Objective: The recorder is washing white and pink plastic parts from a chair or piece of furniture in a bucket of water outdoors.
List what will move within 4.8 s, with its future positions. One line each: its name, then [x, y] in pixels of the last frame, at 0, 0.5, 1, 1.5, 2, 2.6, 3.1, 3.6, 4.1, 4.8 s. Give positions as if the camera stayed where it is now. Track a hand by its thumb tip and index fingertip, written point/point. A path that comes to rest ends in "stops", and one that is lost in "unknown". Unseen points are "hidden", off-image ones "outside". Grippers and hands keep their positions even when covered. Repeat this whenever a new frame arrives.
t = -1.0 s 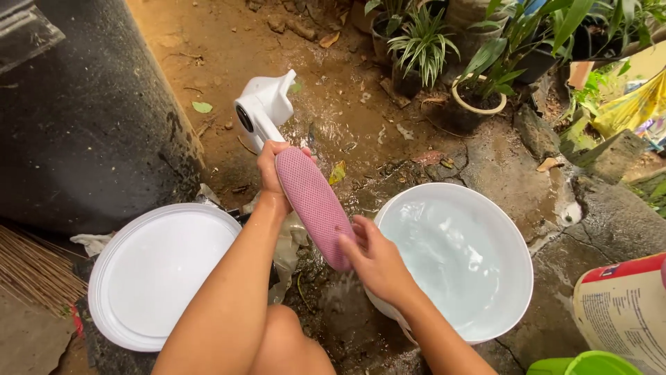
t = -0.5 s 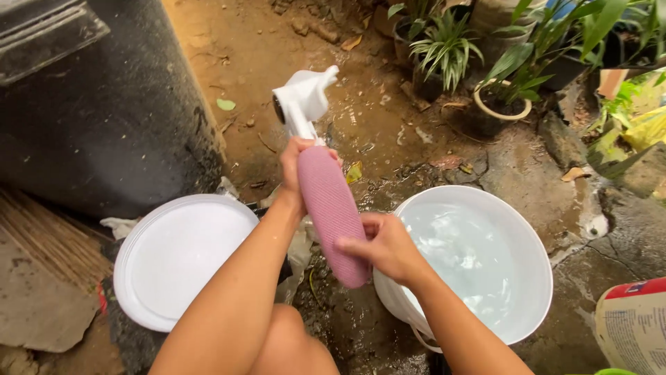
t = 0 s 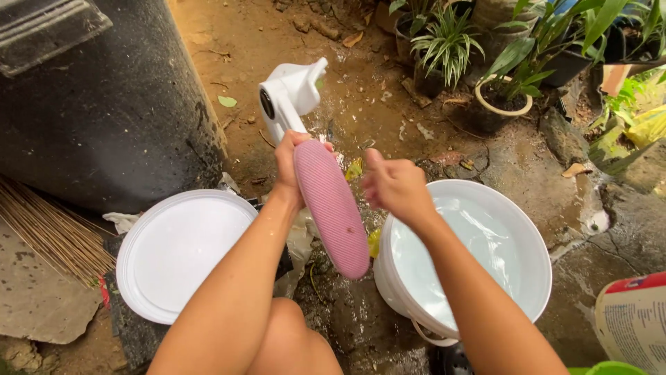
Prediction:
white chair armrest with pink mesh pad: [325, 195] [327, 199] [328, 184] [321, 191] [338, 191] [311, 179] [314, 175] [379, 82] [349, 110] [380, 186]
left hand: [303, 133]/[317, 142] [318, 142]/[326, 148] [313, 139]/[326, 144] [288, 139]/[308, 145] [318, 139]/[334, 145] [281, 131]/[290, 134] [262, 130]/[273, 136] [285, 117]/[328, 109] [360, 205]/[336, 152] [333, 183]/[365, 177]
right hand: [367, 158]/[370, 189] [425, 217]/[429, 236] [334, 233]/[327, 192] [426, 220]/[432, 228] [368, 152]/[348, 157] [345, 248]/[369, 225] [350, 237]/[361, 206] [412, 70]/[400, 61] [352, 69]/[328, 76] [410, 109]/[376, 126]

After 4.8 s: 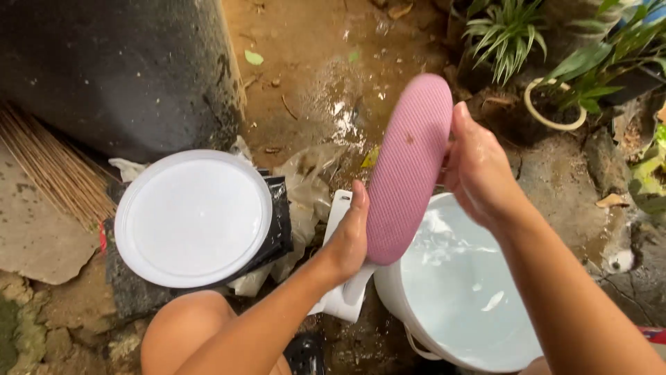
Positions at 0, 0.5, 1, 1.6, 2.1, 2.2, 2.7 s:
white chair armrest with pink mesh pad: [404, 187] [409, 194] [384, 152] [367, 144] [388, 170] [387, 162] [404, 156]
left hand: [353, 176]/[387, 171] [366, 195]/[371, 216] [342, 163]/[361, 161] [332, 160]/[364, 154] [357, 174]/[366, 173] [356, 170]/[365, 170] [365, 165]/[376, 181]
right hand: [459, 108]/[413, 119] [431, 143]/[425, 143] [363, 236]/[388, 171] [434, 257]/[444, 270] [405, 100]/[398, 123] [411, 81]/[411, 88] [415, 60]/[431, 40]

